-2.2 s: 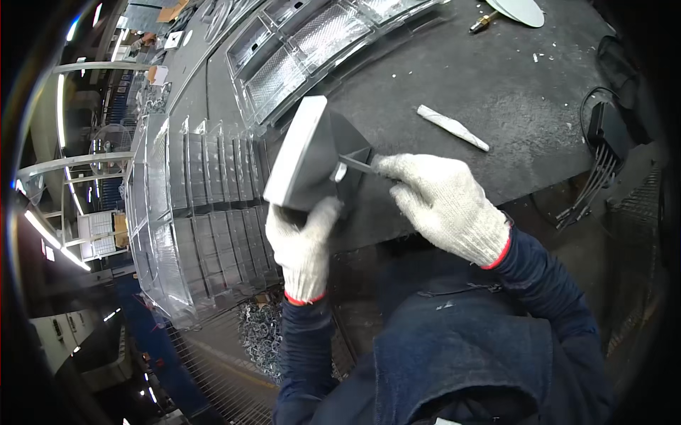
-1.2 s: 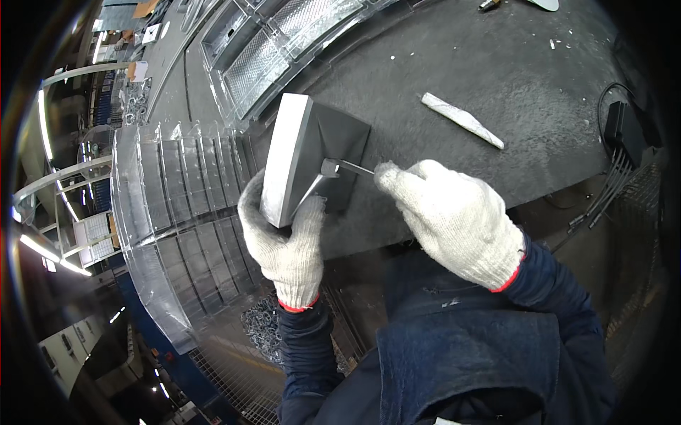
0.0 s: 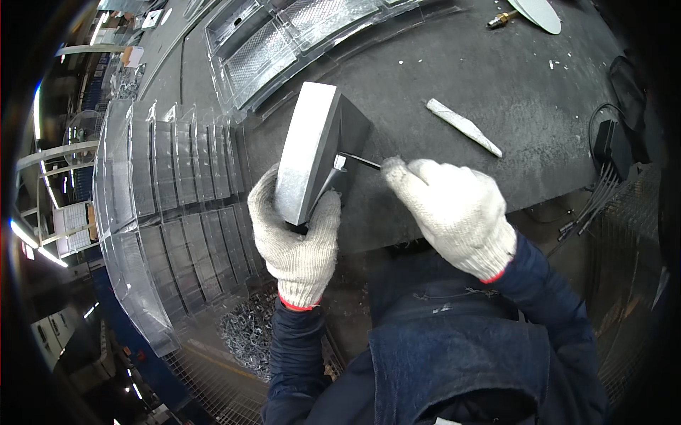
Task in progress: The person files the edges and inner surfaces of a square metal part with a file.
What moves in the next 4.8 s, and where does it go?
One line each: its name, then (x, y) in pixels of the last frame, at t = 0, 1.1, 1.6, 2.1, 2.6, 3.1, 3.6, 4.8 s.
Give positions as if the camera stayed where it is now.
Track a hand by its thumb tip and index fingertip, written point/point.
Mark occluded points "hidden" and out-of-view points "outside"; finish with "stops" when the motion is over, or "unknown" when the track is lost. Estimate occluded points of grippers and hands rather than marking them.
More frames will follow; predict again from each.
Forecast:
flat metal file: (375, 166) (392, 163) stops
white rolled sandpaper stick: (464, 126) (454, 133) (373, 163) (414, 171) (385, 167) (415, 148) (428, 140) (353, 159)
left hand: (332, 196)/(276, 167) (331, 183)/(276, 163) (326, 182)/(271, 165) unknown
right hand: (411, 193)/(392, 162) (473, 140)/(478, 124) (393, 174)/(394, 162) (415, 181)/(412, 154) (387, 183)/(368, 163) (424, 149)/(407, 118) (443, 153)/(417, 140) (370, 172)/(363, 159)

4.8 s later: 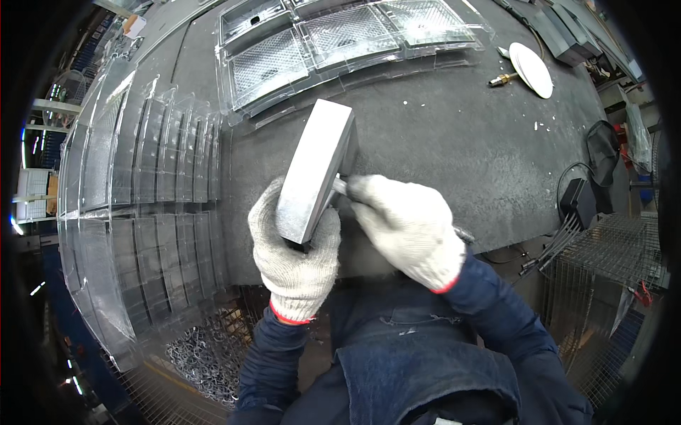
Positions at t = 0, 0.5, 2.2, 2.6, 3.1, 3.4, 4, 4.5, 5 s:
square metal part with center hole: (317, 170) (317, 175) (323, 166) (331, 163) (361, 149) (363, 147) (368, 146) (344, 168) (361, 160)
white rolled sandpaper stick: (343, 187) (348, 195) (346, 190) (352, 191) (361, 191) (368, 188) (375, 187) (366, 198) (358, 208)
left hand: (328, 212)/(277, 180) (324, 216)/(276, 185) (328, 220)/(294, 187) (323, 192)/(283, 140) (352, 162)/(329, 121) (360, 160)/(338, 120) (374, 166)/(348, 125) (354, 222)/(291, 177) (359, 170)/(329, 116)
right hand: (358, 203)/(354, 189) (369, 214)/(366, 202) (363, 220)/(354, 191) (369, 204)/(367, 182) (382, 209)/(384, 194) (393, 210)/(395, 200) (399, 205)/(399, 195) (381, 215)/(378, 188) (374, 213)/(373, 200)

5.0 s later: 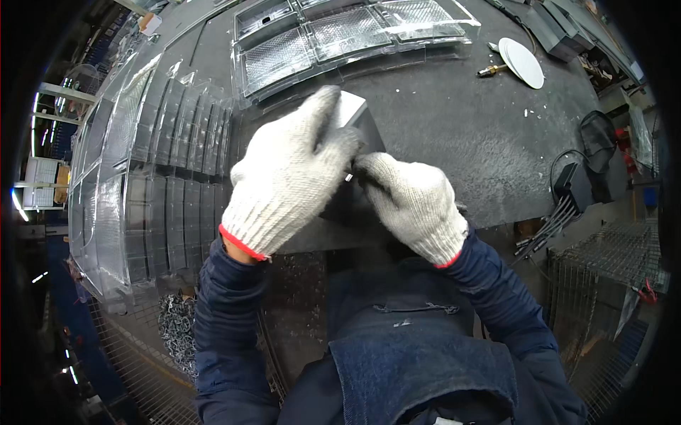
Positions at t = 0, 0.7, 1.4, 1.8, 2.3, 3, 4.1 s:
square metal part with center hole: (353, 133) (361, 134) (361, 133) (367, 134) (360, 136) (370, 144) (331, 149)
white rolled sandpaper stick: (350, 176) hidden hidden hidden (372, 197) hidden (358, 189)
left hand: (350, 139)/(327, 97) (357, 151)/(337, 102) (360, 151)/(337, 100) (369, 150)/(342, 102) (356, 150)/(333, 107) (371, 164)/(346, 112) (333, 157)/(294, 110)
right hand: (365, 183)/(363, 169) (369, 195)/(363, 179) (368, 198)/(365, 189) (378, 203)/(376, 194) (403, 230)/(389, 210) (388, 217)/(383, 200) (382, 209)/(374, 190)

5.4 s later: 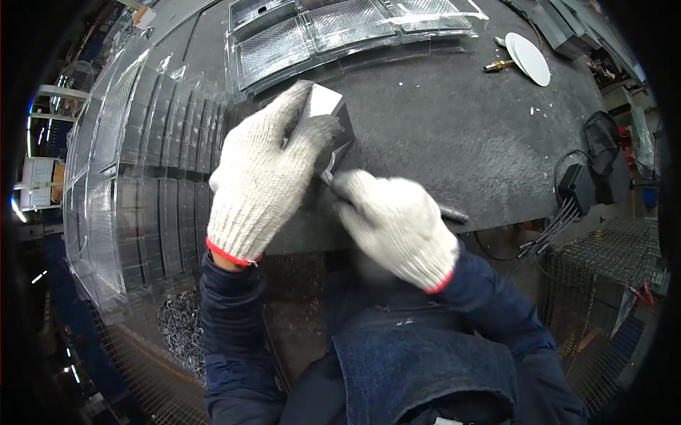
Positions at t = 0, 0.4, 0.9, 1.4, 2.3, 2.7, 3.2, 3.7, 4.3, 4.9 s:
square metal part with center hole: (328, 133) (319, 139) (316, 143) (312, 142) (302, 144) (311, 144) (314, 168) (316, 175) (317, 166) (307, 174)
white rolled sandpaper stick: (329, 178) (327, 176) (327, 168) (319, 161) (325, 149) (326, 137) (332, 178) (341, 204) (339, 172) (353, 186)
left hand: (322, 121)/(302, 90) (318, 113)/(305, 91) (325, 118)/(309, 87) (316, 106)/(305, 82) (304, 105)/(298, 85) (271, 114)/(282, 106) (278, 166)/(267, 153) (266, 170)/(261, 158) (272, 153)/(264, 141) (309, 208)/(279, 182)
right hand: (342, 205)/(344, 192) (346, 206)/(341, 187) (344, 188)/(342, 175) (341, 161)/(343, 155) (351, 158)/(352, 154) (339, 161)/(333, 143) (343, 212)/(343, 190) (352, 246)/(348, 216) (373, 215)/(360, 189) (378, 210)/(371, 186)

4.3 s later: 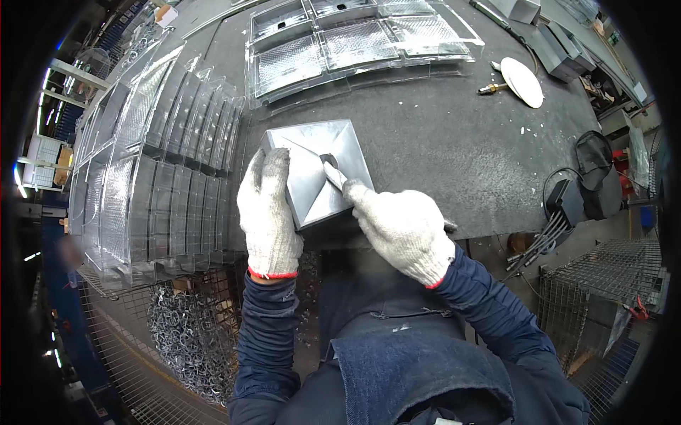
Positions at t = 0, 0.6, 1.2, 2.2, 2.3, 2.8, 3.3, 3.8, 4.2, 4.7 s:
square metal part with center hole: (318, 172) (308, 179) (313, 223) (315, 215) (320, 216) (318, 206) (329, 199) (62, 216) (49, 151) hidden
white rolled sandpaper stick: (337, 178) (349, 192) (338, 227) (314, 213) (339, 220) (339, 221) (337, 210) (385, 212) (387, 200) (402, 193)
left hand: (280, 155)/(272, 146) (309, 208)/(282, 186) (305, 163)/(312, 166) (316, 155)/(319, 161) (320, 157)/(321, 161) (320, 148)/(321, 153) (332, 150)/(329, 152) unknown
right hand: (366, 219)/(355, 194) (371, 215)/(366, 193) (372, 244)/(350, 229) (356, 222)/(333, 206) (373, 234)/(351, 219) (375, 246)/(346, 221) (360, 242)/(347, 220) (419, 237)/(398, 213) (424, 220)/(405, 197) (430, 220)/(418, 197)

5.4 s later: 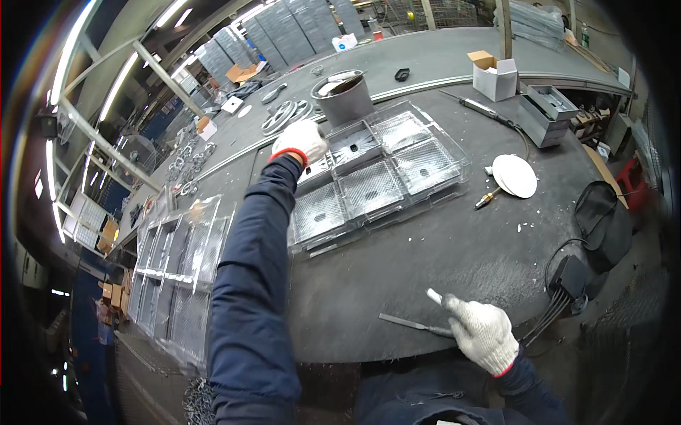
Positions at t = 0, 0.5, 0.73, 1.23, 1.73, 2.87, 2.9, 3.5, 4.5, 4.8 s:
square metal part with center hole: (353, 147) (353, 144) (334, 126) (330, 285) (341, 298) (334, 319) (332, 321) (350, 315) (363, 314) (365, 317)
flat metal file: (419, 326) (419, 326) (419, 326) (419, 326) (436, 331) (367, 332) (366, 335) (393, 339) (381, 338) (378, 337)
white rolled sandpaper stick: (437, 297) (435, 295) (437, 284) (447, 284) stops
left hand: (325, 143)/(319, 141) (327, 148)/(321, 147) (311, 115)/(296, 109) (297, 277)/(269, 245) (315, 298)/(301, 269) (304, 295)/(302, 273) (296, 300)/(294, 279) (339, 333)/(326, 286) (362, 332)/(345, 288) (362, 335)/(344, 291)
right hand: (454, 322)/(448, 300) (453, 318)/(445, 294) (452, 310)/(445, 282) (429, 336)/(422, 317) (442, 332)/(433, 316) (383, 361)/(375, 329) (380, 363)/(371, 331) (418, 359)/(407, 337) (407, 364)/(394, 340) (403, 362)/(390, 340)

